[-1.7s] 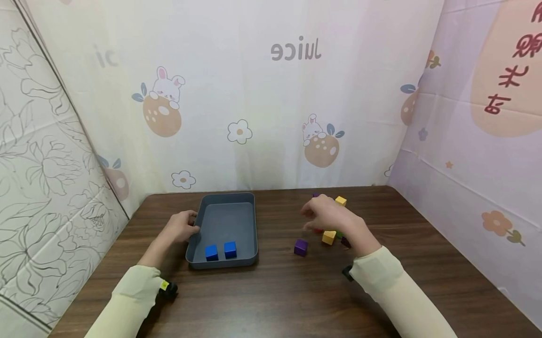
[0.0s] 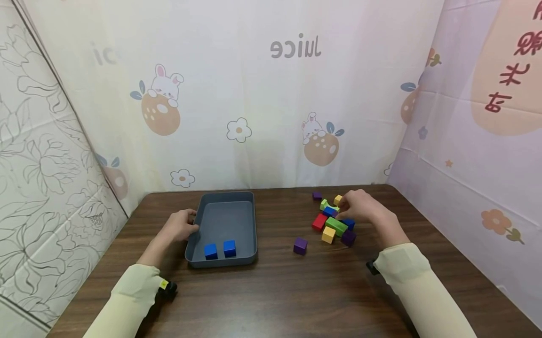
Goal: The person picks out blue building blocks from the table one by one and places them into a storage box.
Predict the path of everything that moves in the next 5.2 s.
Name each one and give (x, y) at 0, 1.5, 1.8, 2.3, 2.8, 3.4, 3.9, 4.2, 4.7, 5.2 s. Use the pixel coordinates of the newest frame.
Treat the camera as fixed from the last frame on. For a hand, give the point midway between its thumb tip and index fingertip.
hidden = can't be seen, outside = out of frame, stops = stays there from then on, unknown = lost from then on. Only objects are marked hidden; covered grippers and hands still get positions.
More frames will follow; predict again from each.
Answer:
blue cube block: (349, 223) (349, 223) (350, 223) (349, 222) (350, 220) (350, 221) (351, 214) (350, 211) (343, 209) (332, 211)
right hand: (347, 214) (358, 222) (359, 222) (357, 224) (358, 225) (357, 225) (358, 220) (354, 217) (347, 214) (336, 216)

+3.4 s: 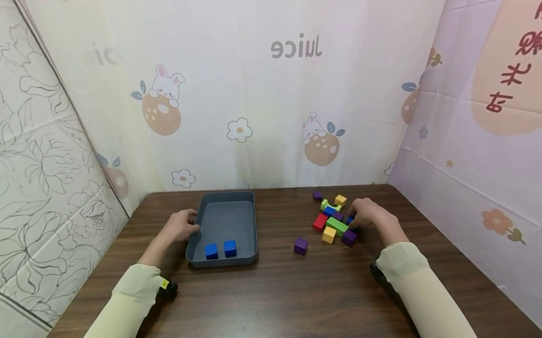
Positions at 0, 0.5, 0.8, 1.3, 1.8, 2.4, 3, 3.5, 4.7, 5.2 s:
blue cube block: (351, 221) (352, 214) (351, 211) (343, 209) (332, 211) (319, 212) (298, 211) (283, 213) (242, 223) (241, 229)
right hand: (358, 225) (358, 220) (355, 217) (348, 214) (337, 216) (324, 216) (302, 219) (286, 218) (246, 231) (244, 234)

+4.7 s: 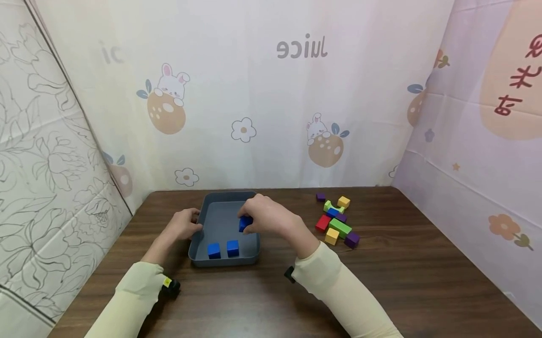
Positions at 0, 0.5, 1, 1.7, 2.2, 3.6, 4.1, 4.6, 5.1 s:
blue cube block: (246, 223) (244, 229) (244, 234) (242, 240) (241, 241) (237, 247) stops
right hand: (249, 231) (248, 235) (249, 240) (246, 245) (246, 246) (241, 252) (244, 246) (260, 229) (281, 223)

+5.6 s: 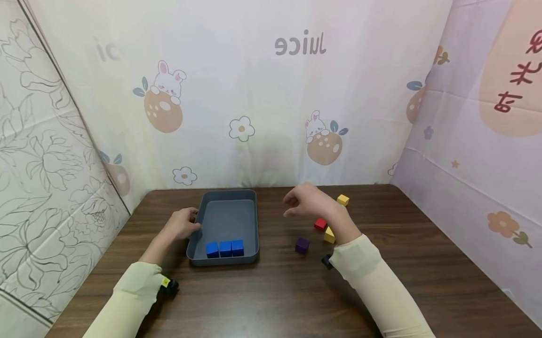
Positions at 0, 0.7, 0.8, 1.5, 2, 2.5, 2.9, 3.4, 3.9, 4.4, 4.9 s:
blue rectangular block: (333, 212) (333, 212) (333, 212) (333, 212) (333, 212) (332, 211) (331, 212) (325, 212) (313, 214) (307, 214) (305, 213)
right hand: (293, 211) (314, 200) (316, 200) (329, 206) (333, 207) (336, 211) (337, 213) (332, 211) (318, 211) (313, 213) (313, 213)

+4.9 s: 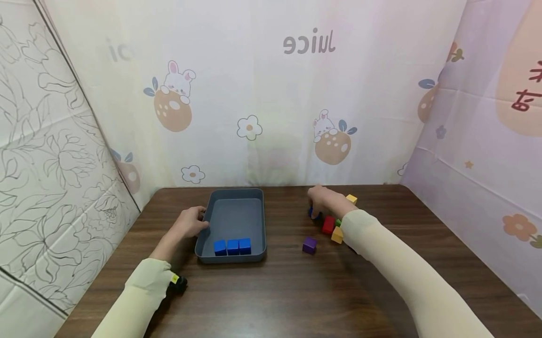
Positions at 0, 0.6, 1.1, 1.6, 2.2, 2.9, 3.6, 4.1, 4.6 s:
blue rectangular block: (313, 213) (310, 210) (305, 201) (297, 206) (292, 207) (275, 208) (253, 211) (251, 220) (255, 227)
right hand: (321, 213) (318, 212) (309, 206) (301, 208) (296, 210) (277, 213) (256, 215) (255, 224) (259, 232)

